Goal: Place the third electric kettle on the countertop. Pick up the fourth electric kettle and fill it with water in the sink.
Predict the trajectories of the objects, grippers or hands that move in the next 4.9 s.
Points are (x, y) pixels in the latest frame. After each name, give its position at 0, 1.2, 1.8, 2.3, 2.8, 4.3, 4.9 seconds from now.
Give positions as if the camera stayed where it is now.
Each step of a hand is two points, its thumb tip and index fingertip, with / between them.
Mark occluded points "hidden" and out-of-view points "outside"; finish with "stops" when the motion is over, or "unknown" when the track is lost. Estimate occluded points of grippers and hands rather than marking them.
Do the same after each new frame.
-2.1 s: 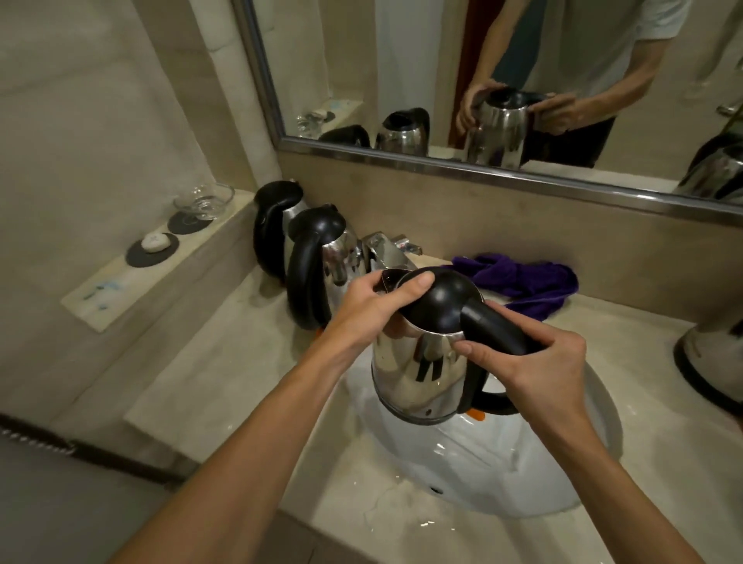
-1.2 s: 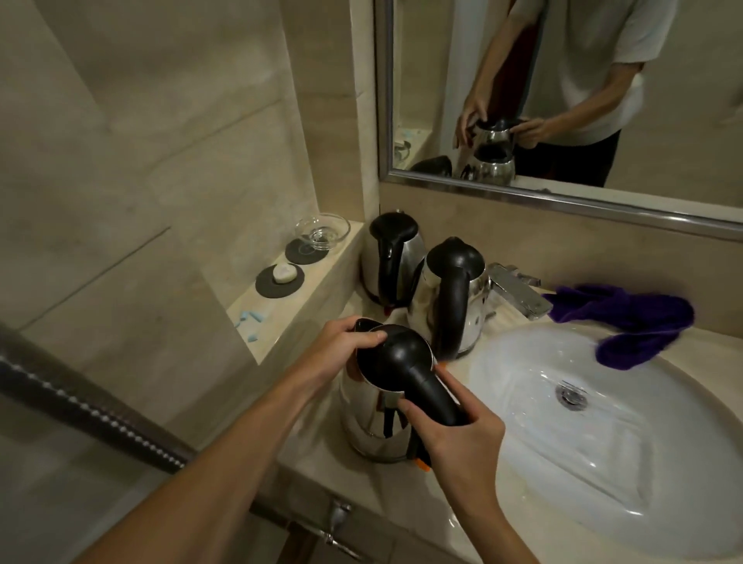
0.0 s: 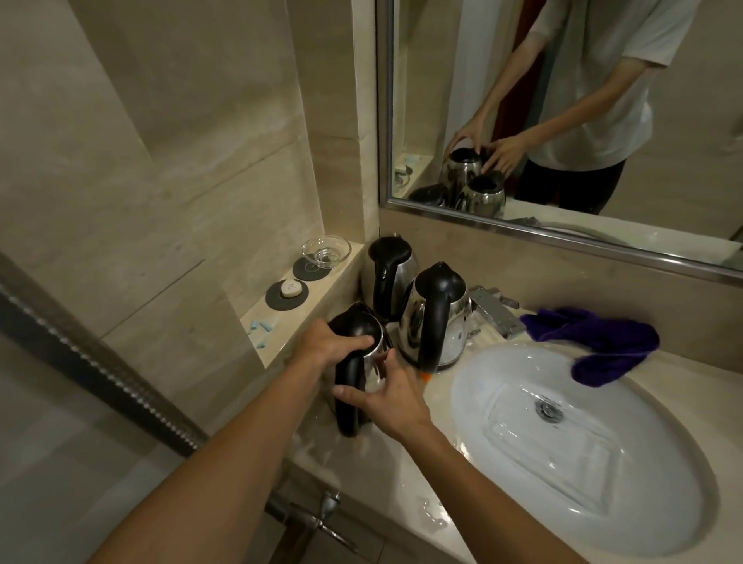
steel electric kettle with black handle: (356, 363) (347, 329) (364, 331) stops
steel electric kettle with black handle: hidden hidden outside outside outside outside (648, 455)
left hand: (376, 339)/(338, 335) (368, 302)/(335, 300) (407, 284)/(395, 254) outside outside outside (664, 367)/(654, 345)
right hand: (330, 388)/(379, 352) (324, 344)/(373, 323) (415, 337)/(425, 308) outside outside outside outside

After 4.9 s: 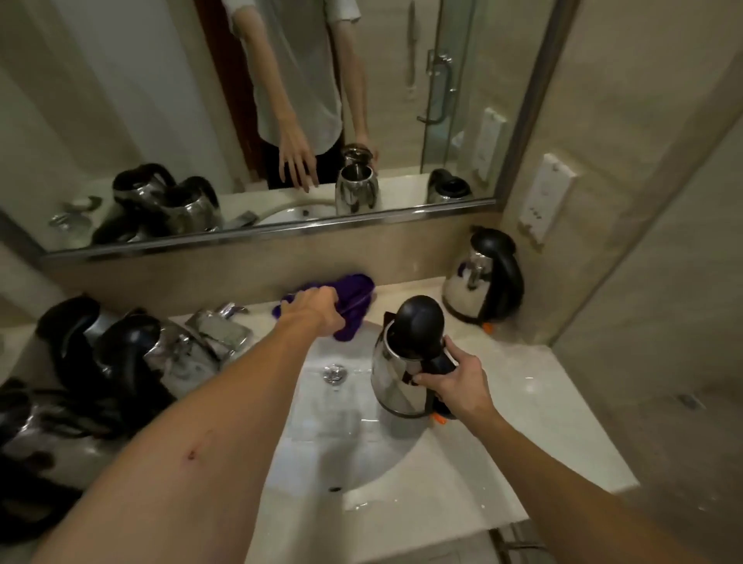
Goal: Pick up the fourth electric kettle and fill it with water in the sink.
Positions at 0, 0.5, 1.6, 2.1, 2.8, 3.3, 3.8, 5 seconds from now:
steel electric kettle with black handle: (410, 365) (319, 397) (303, 391) (296, 388) stops
left hand: (341, 321)/(337, 303) (240, 319)/(237, 308) (272, 307)/(260, 299) (266, 306)/(260, 299) (252, 310)/(234, 292) (256, 306)/(231, 290) (257, 305)/(233, 290) (255, 292)/(236, 287)
right hand: (412, 382)/(438, 338) (299, 406)/(314, 362) (283, 386)/(289, 352) (279, 386)/(283, 355) (282, 383)/(285, 353) stops

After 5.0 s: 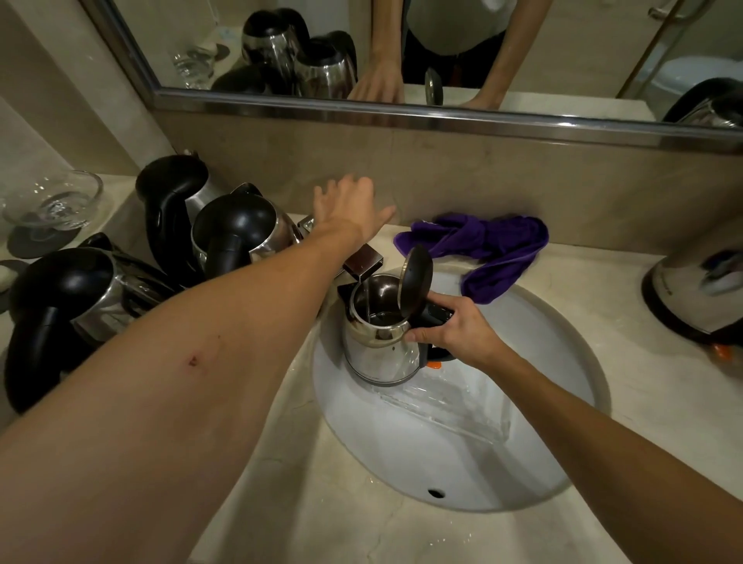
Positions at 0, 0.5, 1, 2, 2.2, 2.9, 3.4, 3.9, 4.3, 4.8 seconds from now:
left hand: (393, 205)/(367, 192) (354, 304)/(349, 296) (326, 394)/(291, 351) (321, 388)/(289, 349) stops

